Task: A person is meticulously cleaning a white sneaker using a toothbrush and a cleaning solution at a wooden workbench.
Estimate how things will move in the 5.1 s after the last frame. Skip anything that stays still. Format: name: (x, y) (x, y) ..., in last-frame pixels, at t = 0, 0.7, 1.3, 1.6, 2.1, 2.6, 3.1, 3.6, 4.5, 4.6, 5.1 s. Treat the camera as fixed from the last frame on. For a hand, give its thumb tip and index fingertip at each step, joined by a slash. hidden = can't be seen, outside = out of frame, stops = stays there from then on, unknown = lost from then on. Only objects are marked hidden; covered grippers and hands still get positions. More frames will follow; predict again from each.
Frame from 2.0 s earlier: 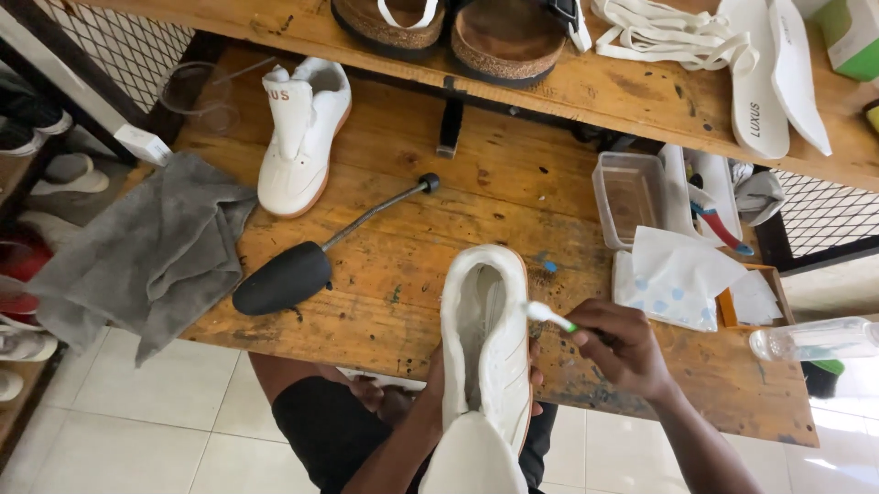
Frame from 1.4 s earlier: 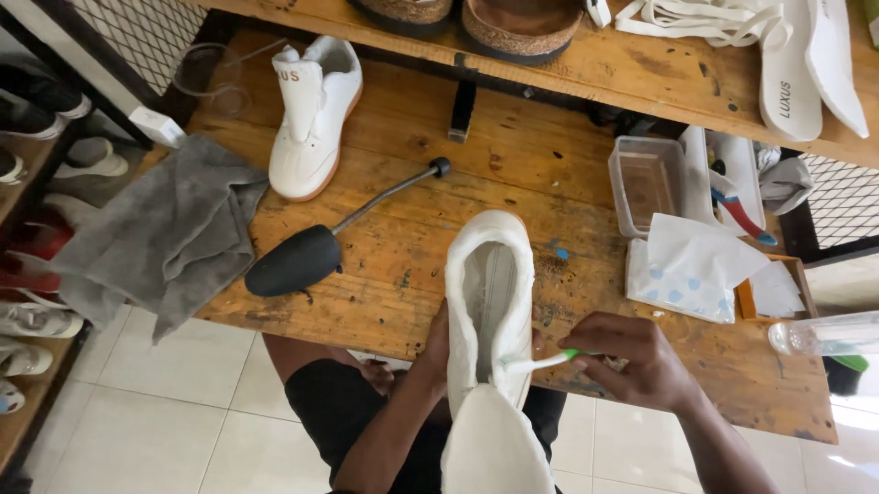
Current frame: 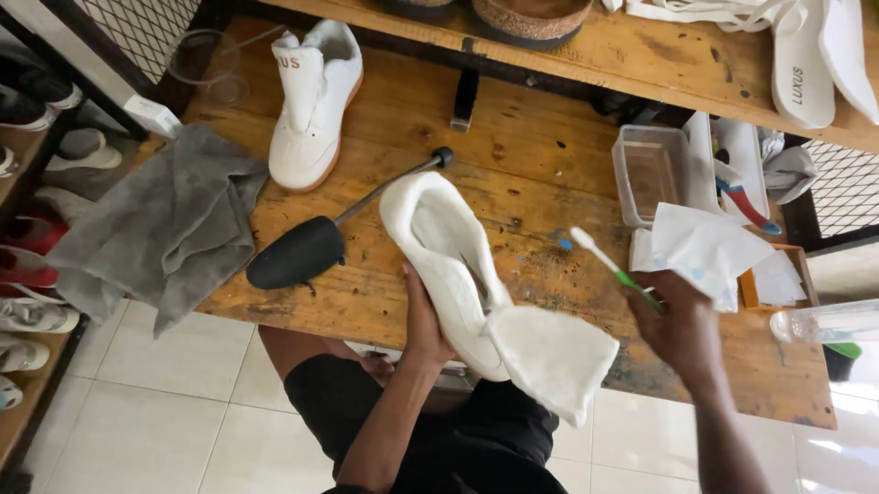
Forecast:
white sneaker: (457, 281) (482, 262) (473, 263) (500, 287) (529, 284) (527, 269) (520, 261) (519, 167) stops
green and white toothbrush: (621, 276) (619, 310) stops
black shoe tree with metal spring: (325, 231) (325, 231) (325, 231) (325, 231) (325, 231) (325, 231) (325, 231) (332, 225) (290, 268) (261, 275) (174, 281)
left hand: (407, 260)/(460, 246) (445, 229)/(489, 220) (425, 244)/(477, 226) (465, 251)/(510, 248) (457, 267)/(440, 229) (474, 353)/(472, 316) (449, 343)/(433, 299) (360, 244)/(341, 215) (305, 263)/(297, 259) (269, 273)/(262, 270) (183, 277)/(174, 280)
right hand: (628, 290)/(628, 279) (581, 329)/(586, 306) (540, 415)/(536, 395) (541, 347)/(537, 313) (537, 323)/(539, 303) (548, 314)/(553, 305) (534, 312)/(539, 304) (527, 211)/(532, 202) (533, 260)/(546, 231) (538, 270)/(554, 216) (559, 283)/(569, 242)

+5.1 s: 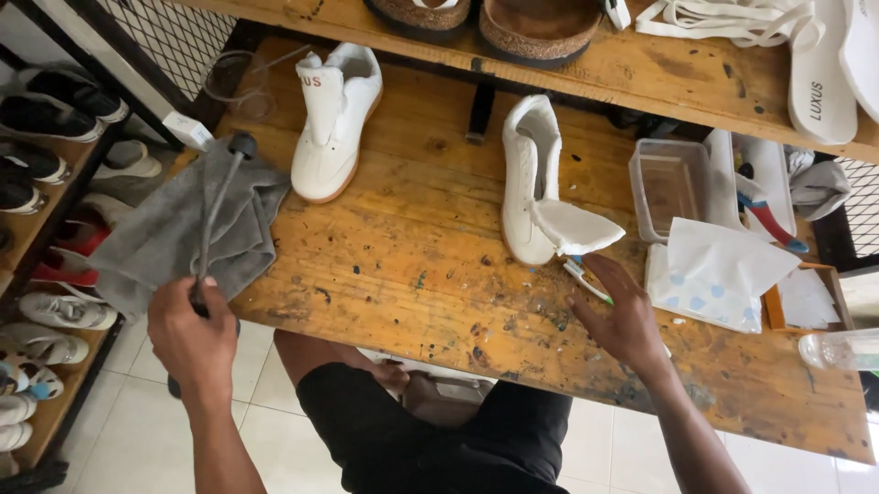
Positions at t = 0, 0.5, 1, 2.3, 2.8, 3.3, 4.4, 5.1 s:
green and white toothbrush: (600, 294) (600, 294) (600, 294) (607, 302) (696, 210) (688, 218) (625, 236) (593, 242)
black shoe tree with metal spring: (199, 288) (199, 257) (255, 146) (258, 162) stops
left hand: (207, 285)/(199, 287) (211, 244)/(206, 249) (255, 144)/(251, 154) (550, 261)/(560, 224) (546, 226)/(553, 212) (554, 207)/(555, 188) (547, 194)/(561, 177) (545, 195)/(553, 179)
right hand: (571, 299)/(582, 258) (553, 329)/(556, 306) (546, 344)/(547, 323) (610, 312)/(612, 302) (710, 218)/(698, 212) (697, 234)/(696, 226) (630, 236)/(627, 240) (599, 245)/(592, 244)

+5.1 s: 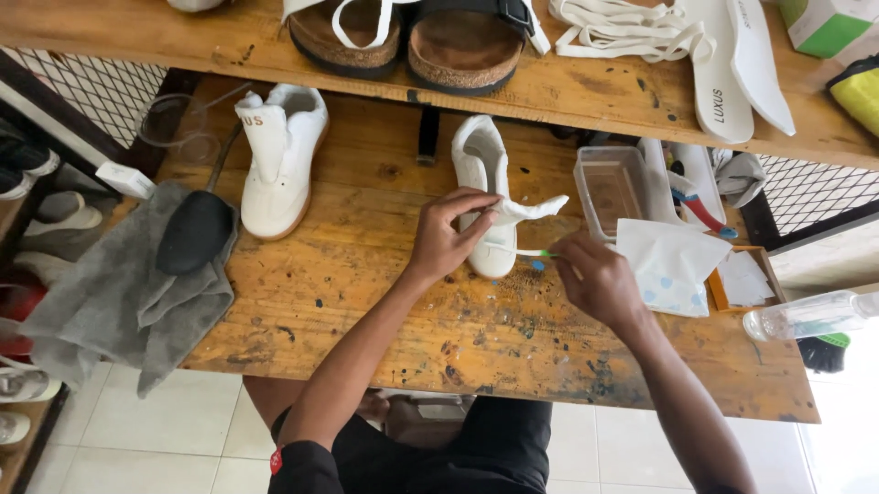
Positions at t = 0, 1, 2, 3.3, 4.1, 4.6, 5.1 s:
green and white toothbrush: (544, 254) (568, 243) (592, 202) (553, 245) (542, 196) stops
left hand: (496, 212)/(501, 197) (492, 213)/(499, 198) (487, 213)/(489, 193) (464, 189)/(460, 172) (467, 194)/(464, 175) (470, 197)/(466, 178) (471, 200)/(469, 181)
right hand: (554, 253)/(546, 253) (583, 238)/(577, 239) (629, 202)/(597, 190) (556, 251)/(552, 241) (567, 184)/(554, 189) (562, 190)/(553, 193) (559, 196)/(548, 195)

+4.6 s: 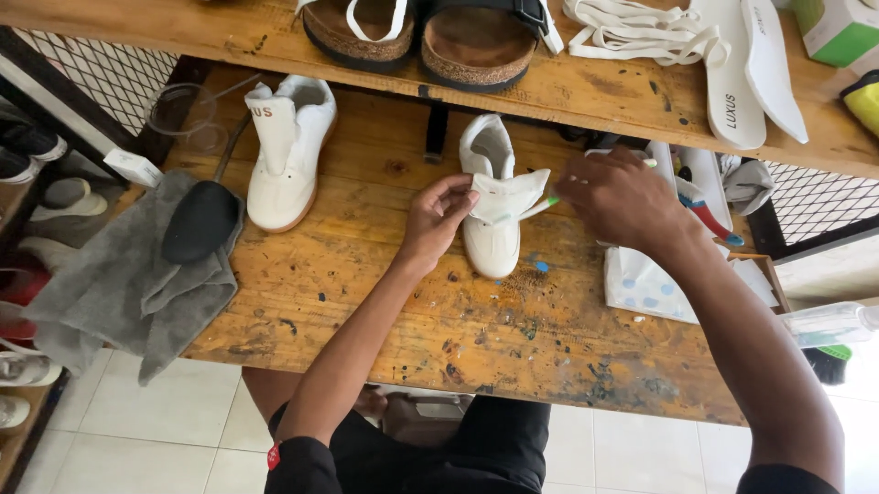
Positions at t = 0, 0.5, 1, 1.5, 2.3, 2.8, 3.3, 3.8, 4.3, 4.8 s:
green and white toothbrush: (552, 200) (549, 202) (578, 208) (562, 211) (567, 211) (585, 194) (606, 209) (506, 273) (510, 263) (503, 262)
right hand: (572, 191)/(563, 194) (568, 198)/(558, 197) (592, 200)/(586, 203) (577, 204)/(574, 205) (581, 209)/(574, 207) (605, 189)/(594, 186) (617, 215)/(605, 212) (513, 277)/(504, 275) (507, 268)/(495, 263) (504, 264)/(491, 259)

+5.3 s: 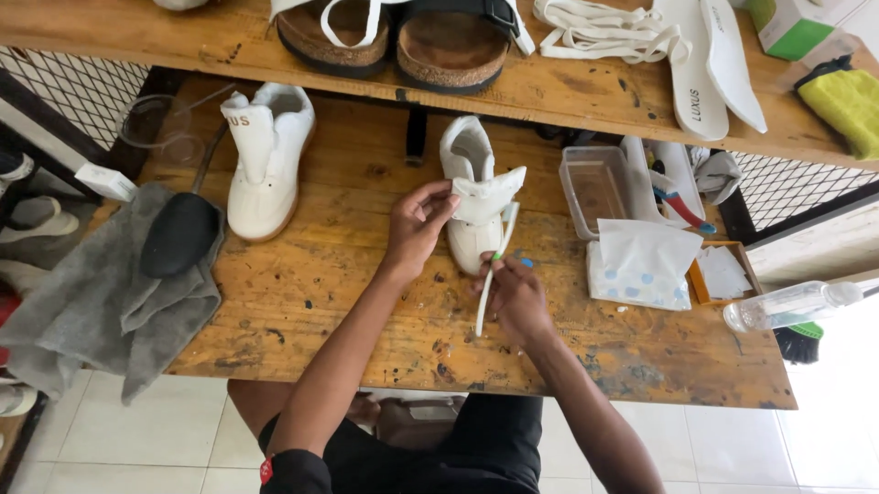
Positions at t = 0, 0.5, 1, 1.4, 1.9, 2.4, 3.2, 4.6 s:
green and white toothbrush: (496, 259) (499, 266) (483, 286) (607, 203) (618, 204) (534, 250) (518, 247) (496, 245)
right hand: (497, 266)/(484, 262) (497, 270)/(481, 264) (485, 290)/(471, 290) (615, 215)/(609, 202) (618, 206)/(612, 196) (539, 256)/(533, 247) (517, 256)/(517, 244) (511, 242)/(501, 243)

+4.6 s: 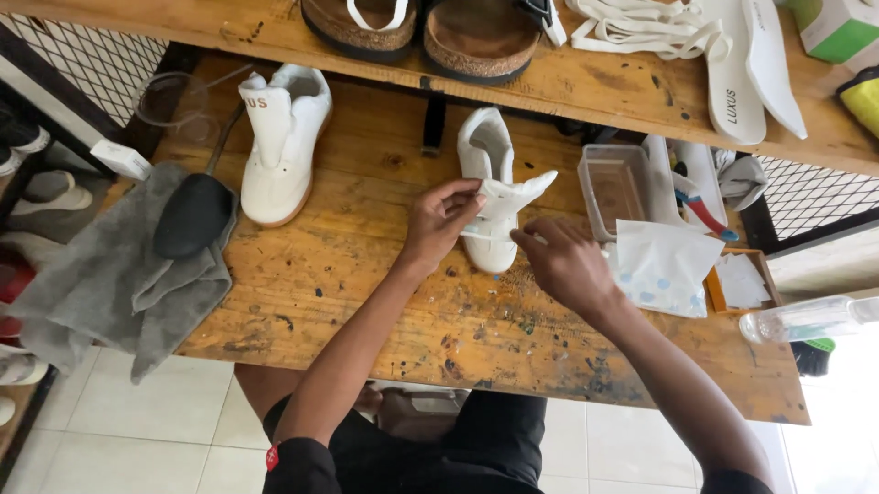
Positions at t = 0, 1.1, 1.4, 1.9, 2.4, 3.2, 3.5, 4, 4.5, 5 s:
green and white toothbrush: (512, 240) (537, 236) (539, 246) (571, 208) (574, 247) (534, 250) (532, 252) (506, 258) (492, 269) (512, 251)
right hand: (528, 238)/(518, 239) (548, 242)/(541, 238) (555, 245)/(547, 247) (581, 202)/(571, 208) (578, 256)/(572, 245) (538, 255)/(530, 250) (532, 262)/(527, 257) (511, 257)/(504, 250) (499, 263)/(491, 257) (516, 251)/(509, 245)

